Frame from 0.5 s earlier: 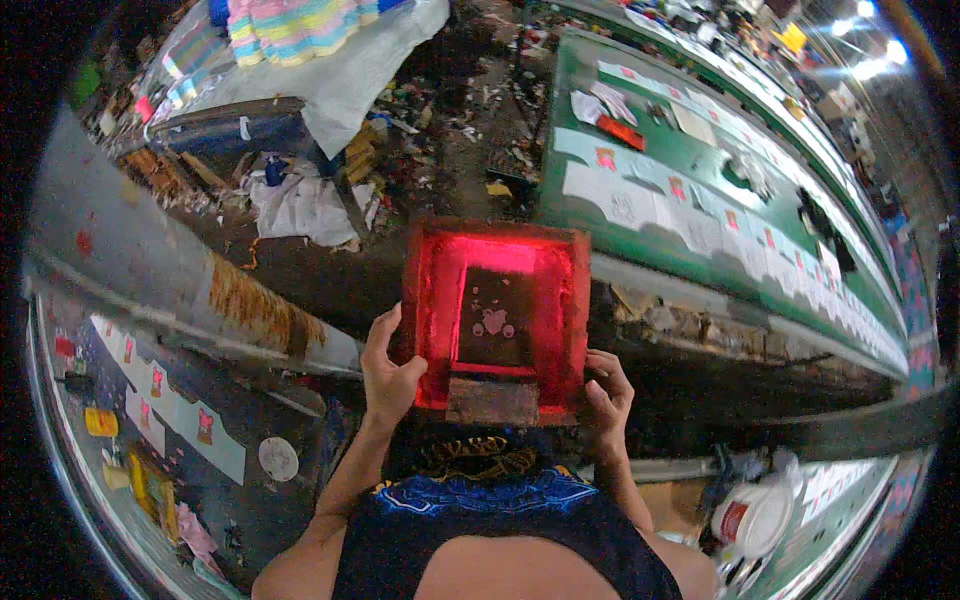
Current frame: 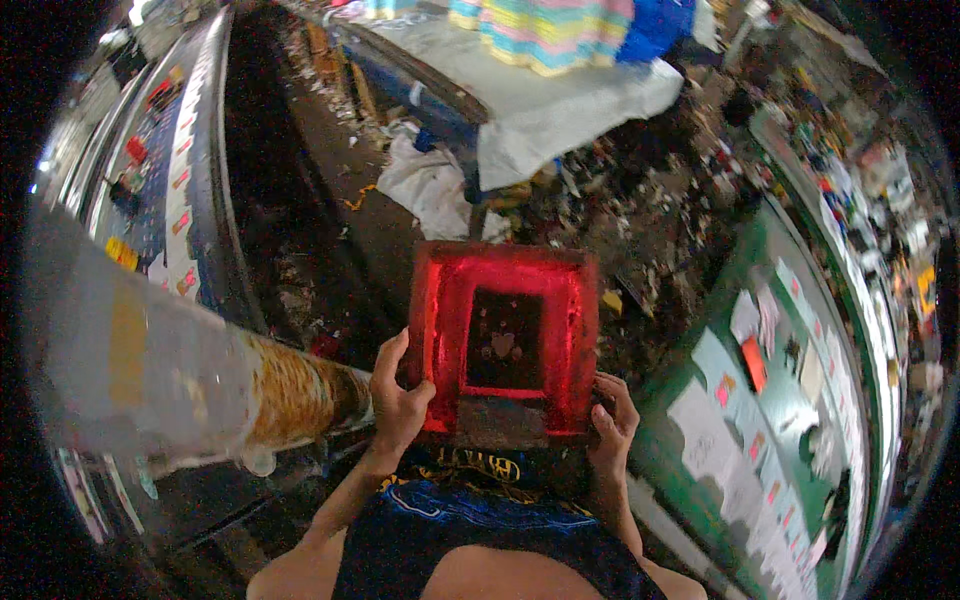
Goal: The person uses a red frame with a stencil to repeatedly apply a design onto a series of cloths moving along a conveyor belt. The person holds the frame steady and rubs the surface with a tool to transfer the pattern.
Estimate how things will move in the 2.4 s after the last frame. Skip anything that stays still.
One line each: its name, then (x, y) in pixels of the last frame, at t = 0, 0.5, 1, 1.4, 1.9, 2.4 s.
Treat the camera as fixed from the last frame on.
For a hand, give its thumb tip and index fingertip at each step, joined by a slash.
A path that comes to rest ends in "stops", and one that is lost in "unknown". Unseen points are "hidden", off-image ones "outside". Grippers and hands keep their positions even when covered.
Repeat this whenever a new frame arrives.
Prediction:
red screen printing frame: (502, 340) (394, 214) (338, 148) (320, 115) (253, 99) (235, 94)
left hand: (423, 382)/(408, 333) (362, 288)/(325, 257) (323, 206)/(289, 191) (306, 155)/(278, 147) (242, 129)/(223, 126) (230, 117)/(213, 121)
right hand: (591, 408)/(594, 381) (492, 212)/(485, 196) (411, 120)/(406, 118) (376, 86)/(376, 91) (297, 71)/(297, 74) (265, 65)/(265, 70)

